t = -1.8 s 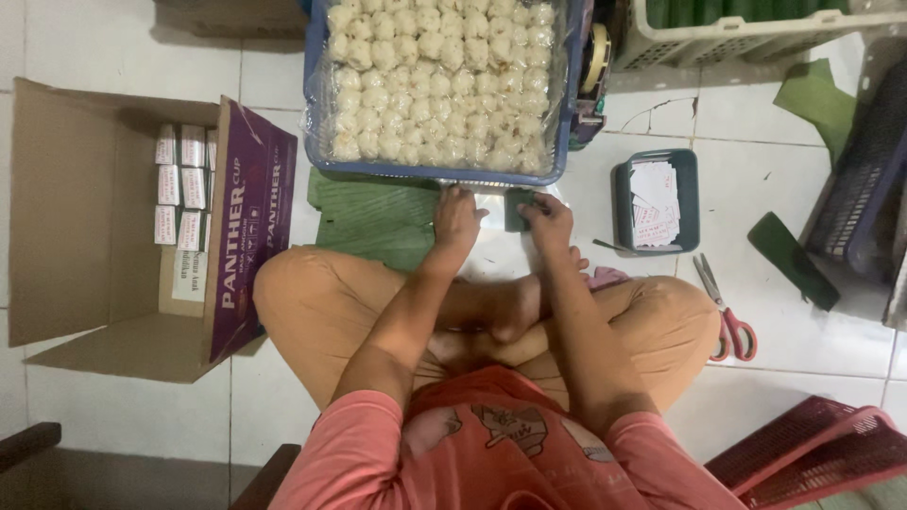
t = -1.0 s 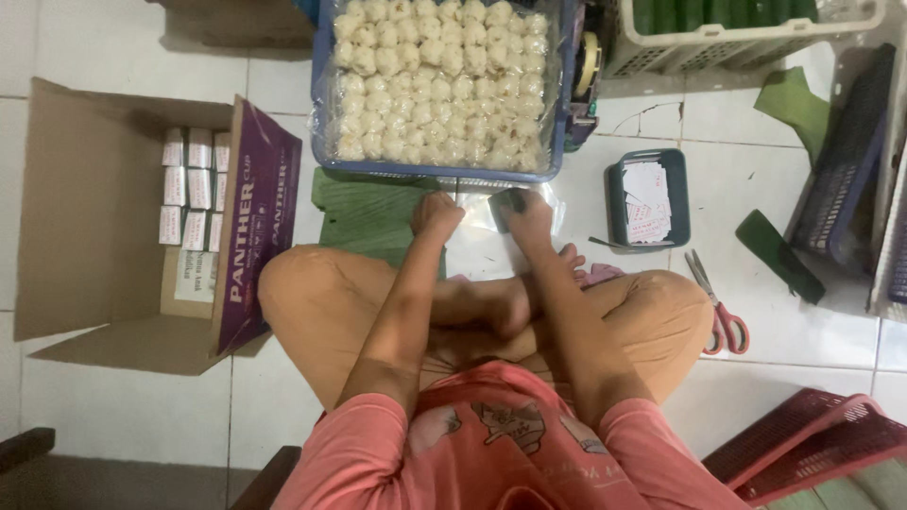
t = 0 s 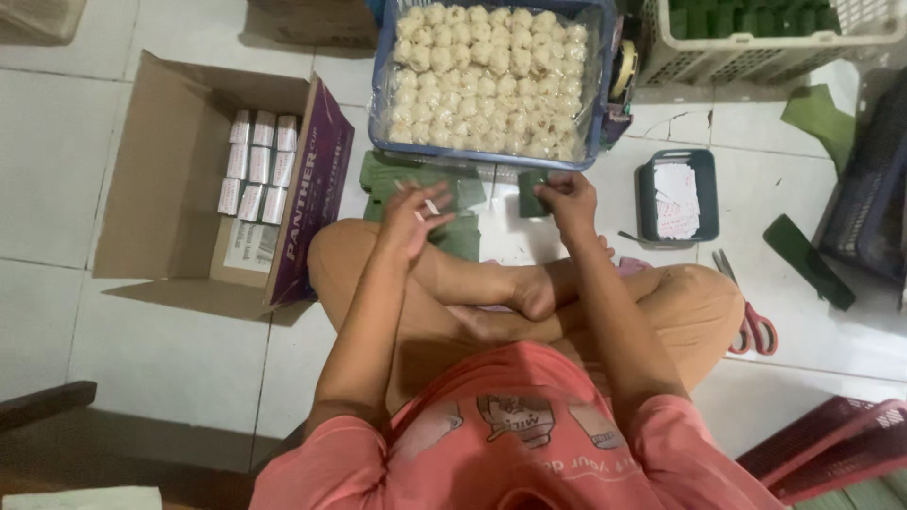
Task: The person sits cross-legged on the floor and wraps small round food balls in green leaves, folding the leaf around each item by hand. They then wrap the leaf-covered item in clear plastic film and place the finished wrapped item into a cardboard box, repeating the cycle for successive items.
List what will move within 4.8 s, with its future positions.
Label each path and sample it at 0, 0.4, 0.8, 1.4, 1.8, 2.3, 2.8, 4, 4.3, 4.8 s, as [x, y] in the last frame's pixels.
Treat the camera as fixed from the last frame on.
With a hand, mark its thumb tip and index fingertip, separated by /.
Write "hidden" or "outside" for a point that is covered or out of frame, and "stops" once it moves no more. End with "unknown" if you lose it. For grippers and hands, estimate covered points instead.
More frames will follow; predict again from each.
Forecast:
green leaf-wrapped food parcel: [533, 194] [531, 198] [537, 197] [535, 198] [518, 214] [527, 206] [489, 214] [476, 206] [507, 207] [539, 203]
clear plastic film sheet: [453, 191] [524, 194] [535, 194] [537, 197] [529, 211] [529, 205] [491, 214] [476, 206] [507, 207] [539, 203]
white paper label with red print: hidden hidden hidden hidden hidden hidden [665, 189] [481, 199] [508, 193] [529, 186]
left hand: [427, 194]/[421, 192] [519, 200]/[516, 179] [539, 198]/[535, 163] [543, 198]/[540, 166] [529, 209]/[523, 185] [535, 209]/[531, 170] [502, 215]/[497, 183] [490, 201]/[471, 176] [507, 204]/[503, 183] [528, 192]/[526, 188]
right hand: [537, 188]/[549, 179] [543, 201]/[554, 191] [552, 200]/[559, 191] [560, 200]/[556, 195] [569, 201]/[569, 195] [668, 185]/[673, 196] [666, 186]/[676, 188] [491, 238]/[500, 195] [524, 220]/[520, 187] [616, 120]/[614, 122]

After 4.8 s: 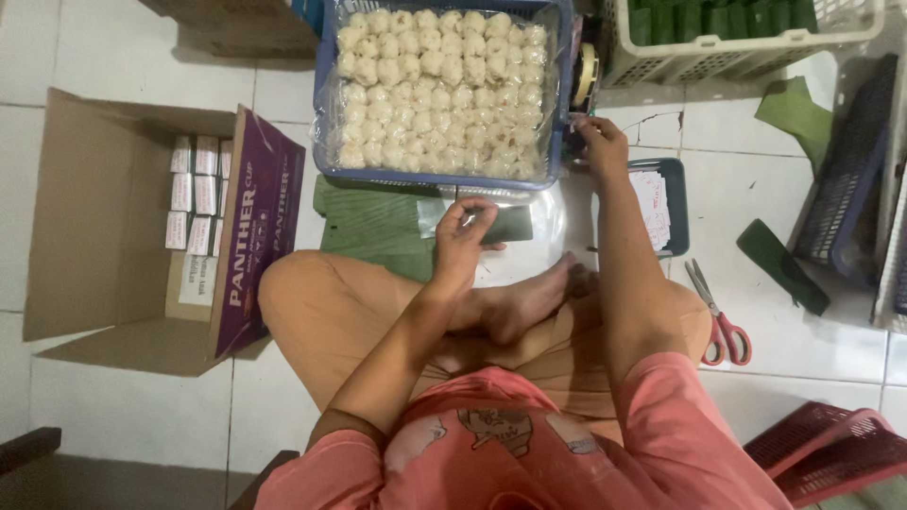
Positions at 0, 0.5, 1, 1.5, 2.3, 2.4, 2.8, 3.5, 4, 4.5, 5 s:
green leaf-wrapped food parcel: [502, 224] [504, 212] [491, 224] [461, 247] [246, 247] [259, 260] [273, 261] hidden hidden hidden hidden
clear plastic film sheet: [502, 224] [504, 212] [491, 224] [461, 247] [246, 247] [259, 260] [273, 261] hidden hidden hidden hidden
white paper label with red print: [488, 211] [510, 202] [496, 215] [460, 242] [245, 242] [258, 257] [273, 259] hidden hidden hidden hidden
small piece of clear tape: [580, 123] [594, 157] [502, 221] [461, 247] hidden hidden hidden hidden hidden hidden hidden
left hand: [489, 212]/[487, 208] [500, 225]/[493, 213] [488, 244]/[484, 234] [459, 269]/[451, 241] [256, 257]/[236, 248] [273, 271]/[250, 263] [292, 275]/[271, 275] [415, 213]/[409, 204] [498, 266]/[489, 241] [494, 267]/[482, 242] [484, 255]/[477, 236]
right hand: [584, 123]/[582, 125] [587, 147]/[587, 153] [510, 229]/[513, 233] [482, 251]/[478, 220] [272, 314]/[242, 292] [288, 310]/[269, 297] [309, 314]/[284, 302] [515, 249]/[515, 239] [518, 240]/[509, 232] [499, 219]/[503, 201] [507, 233]/[508, 225]

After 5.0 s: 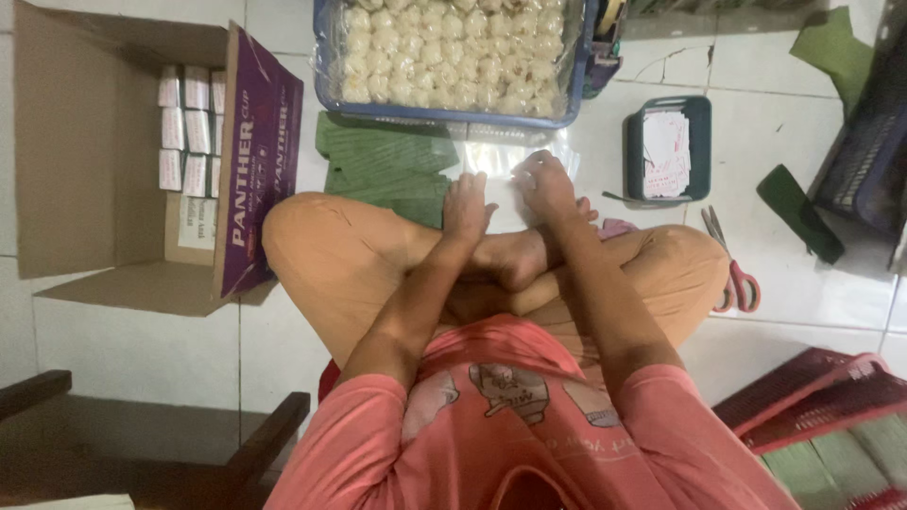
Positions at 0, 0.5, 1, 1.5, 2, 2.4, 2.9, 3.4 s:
clear plastic film sheet: [506, 176] [501, 183] [493, 185] outside outside outside [508, 111] [471, 195]
small round pale food ball: hidden hidden hidden hidden outside outside [500, 137] [470, 169]
left hand: [492, 203]/[486, 183] [490, 198]/[486, 180] [460, 186]/[458, 176] outside [513, 12]/outside [512, 29]/[521, 13] [485, 130]/[482, 119] [442, 169]/[448, 120]
right hand: [516, 180]/[518, 171] [512, 200]/[520, 188] [522, 169]/[523, 165] [501, 175]/[503, 166] [480, 192]/[484, 176] [478, 190]/[482, 176] [505, 147]/[519, 117] [475, 181]/[483, 162]

